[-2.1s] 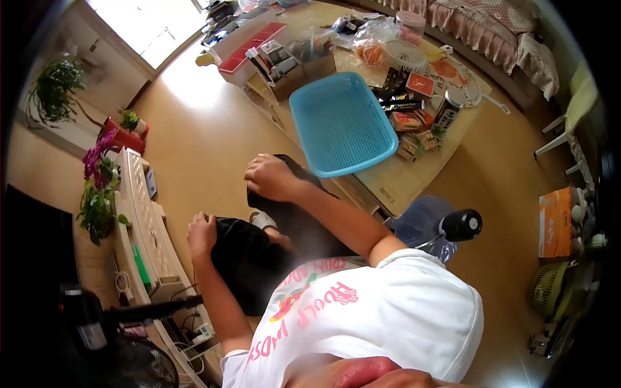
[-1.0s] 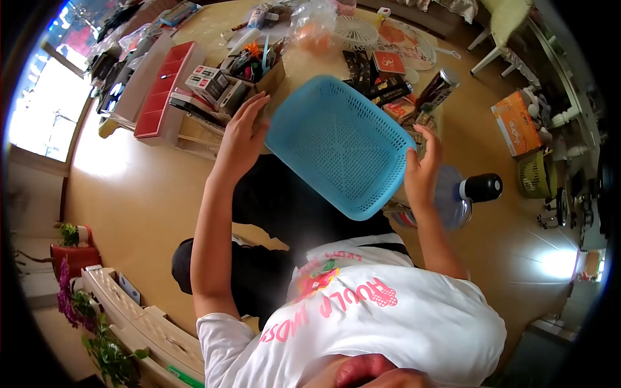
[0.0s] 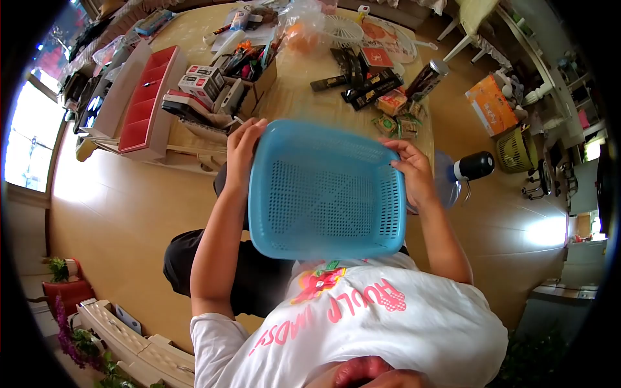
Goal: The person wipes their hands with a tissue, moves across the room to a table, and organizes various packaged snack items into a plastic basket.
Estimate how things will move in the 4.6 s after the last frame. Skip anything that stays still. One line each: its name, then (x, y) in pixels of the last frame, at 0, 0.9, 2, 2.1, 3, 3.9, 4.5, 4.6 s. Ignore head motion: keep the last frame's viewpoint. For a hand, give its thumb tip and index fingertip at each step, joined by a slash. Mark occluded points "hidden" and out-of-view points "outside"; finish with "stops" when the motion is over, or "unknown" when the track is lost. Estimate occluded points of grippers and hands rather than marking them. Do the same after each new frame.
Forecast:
blue plastic basket: (327, 191) (312, 198) (303, 205) stops
red-orange cracker packet: (391, 101) (389, 101) (344, 188) (347, 189) (347, 192) (347, 192) hidden hidden
green and yellow cracker packet: (385, 125) (385, 125) (385, 125) (385, 125) (384, 125) (325, 182) (309, 179) (309, 179)
left hand: (259, 121)/(265, 133) (252, 157)/(287, 136) (246, 165)/(279, 144) stops
right hand: (393, 164)/(386, 146) (383, 109)/(397, 92) (347, 206)/(343, 172) (352, 206)/(346, 173) (386, 129)/(388, 115) (332, 195)/(323, 172) (318, 192)/(309, 176) (316, 192)/(309, 177)

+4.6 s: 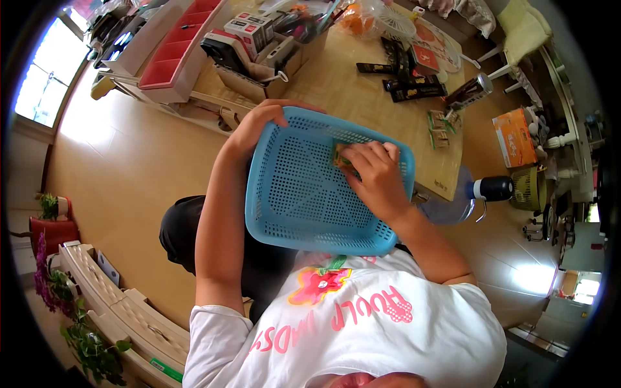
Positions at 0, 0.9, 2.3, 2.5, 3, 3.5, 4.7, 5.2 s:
green and yellow cracker packet: (343, 155) (348, 169) stops
green and yellow cracker packet: (445, 123) (445, 123) (451, 124) (444, 127) (446, 127) (437, 123) (351, 167) (357, 172)
right hand: (346, 171)/(344, 153) (377, 176)/(384, 154) (445, 127)/(452, 118) (439, 127)/(450, 116) (441, 123)/(449, 115) (458, 127)/(451, 116) (356, 182)/(351, 155) (354, 189)/(359, 161)

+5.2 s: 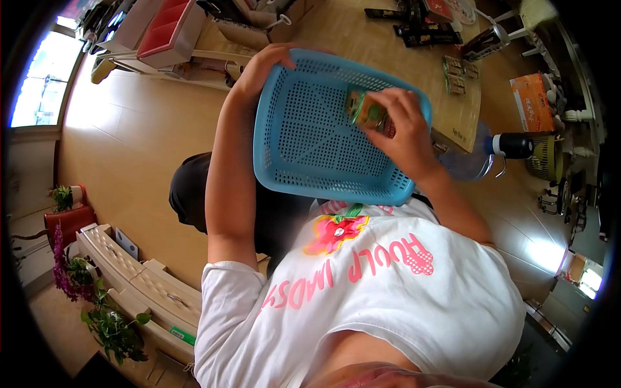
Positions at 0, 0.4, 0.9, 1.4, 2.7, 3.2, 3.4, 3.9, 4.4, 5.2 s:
green and yellow cracker packet: (370, 113) (356, 136) (352, 131) (359, 131) stops
green and yellow cracker packet: (455, 84) (455, 84) (455, 84) (455, 84) (458, 84) (395, 167) (389, 160) (387, 158) (388, 157) (383, 159)
right hand: (367, 131)/(371, 100) (358, 150)/(362, 120) (356, 140)/(348, 115) (358, 138)/(357, 107) (473, 92)/(461, 83) (404, 172)/(399, 156) (398, 168)/(399, 154) (398, 155)/(408, 128) (392, 168)/(401, 130) (390, 173)/(384, 153)

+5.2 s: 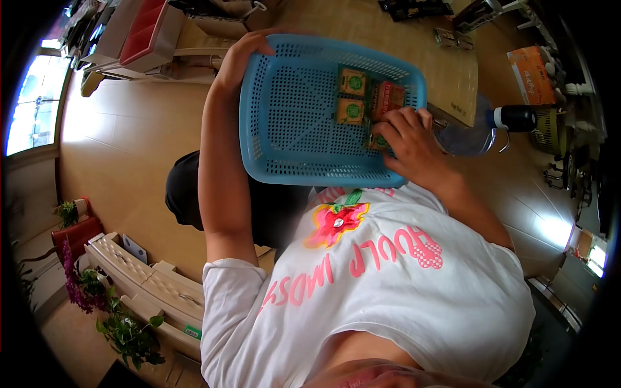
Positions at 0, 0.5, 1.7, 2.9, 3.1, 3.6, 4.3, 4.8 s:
red-orange cracker packet: (388, 100) (388, 100) (388, 100) (388, 100) (388, 100) (385, 103) (374, 95) (378, 94)
green and yellow cracker packet: (445, 38) (445, 38) (386, 115) (346, 148) (346, 145) (343, 154) stops
right hand: (388, 153)/(379, 133) (449, 57)/(449, 34) (403, 126)/(377, 86) (351, 161)/(341, 147) (350, 153)/(347, 139) (387, 96)/(397, 84) (379, 111)/(372, 79) (386, 120)/(386, 95)

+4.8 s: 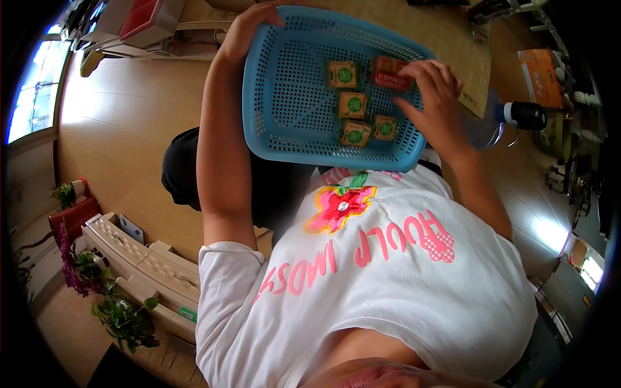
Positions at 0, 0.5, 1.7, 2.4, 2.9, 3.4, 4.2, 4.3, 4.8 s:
green and yellow cracker packet: (352, 105) (352, 105) (352, 105) (352, 105) (351, 101) (348, 107) (349, 127) stops
green and yellow cracker packet: (384, 128) (389, 105) stops
green and yellow cracker packet: (355, 134) (355, 134) (371, 132) (380, 127) hidden hidden (381, 134) stops
right hand: (398, 101)/(400, 75) (400, 120)/(394, 97) (385, 145)/(385, 123) (394, 139)/(374, 133) (366, 122)/(360, 90) (351, 122)/(357, 96) (369, 138)/(371, 119) (371, 140)/(367, 123) (357, 105)/(349, 81)

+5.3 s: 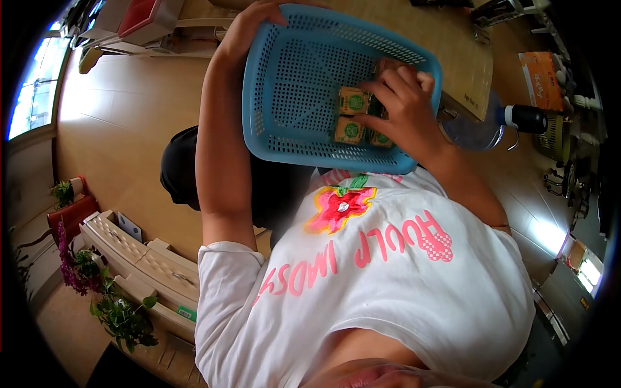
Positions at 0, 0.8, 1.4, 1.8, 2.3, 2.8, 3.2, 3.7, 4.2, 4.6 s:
green and yellow cracker packet: (481, 36) (481, 36) (481, 36) (474, 34) (473, 36) (368, 60) (359, 68) stops
left hand: (274, 18)/(304, 4) (278, 19)/(312, 5) (278, 23)/(311, 10) (281, 24)/(317, 14) (277, 25)/(310, 17) (278, 24)/(311, 12) (282, 23)/(318, 10) (282, 23)/(318, 11) (283, 23)/(318, 8) (279, 24)/(312, 13)
right hand: (361, 117)/(364, 91) (367, 118)/(368, 90) (400, 96)/(399, 81) (468, 32)/(478, 26) (471, 36)/(477, 25) (365, 67)/(366, 47) (369, 63)/(367, 49) (385, 85)/(370, 74) (388, 90)/(366, 74) (413, 63)/(398, 51)

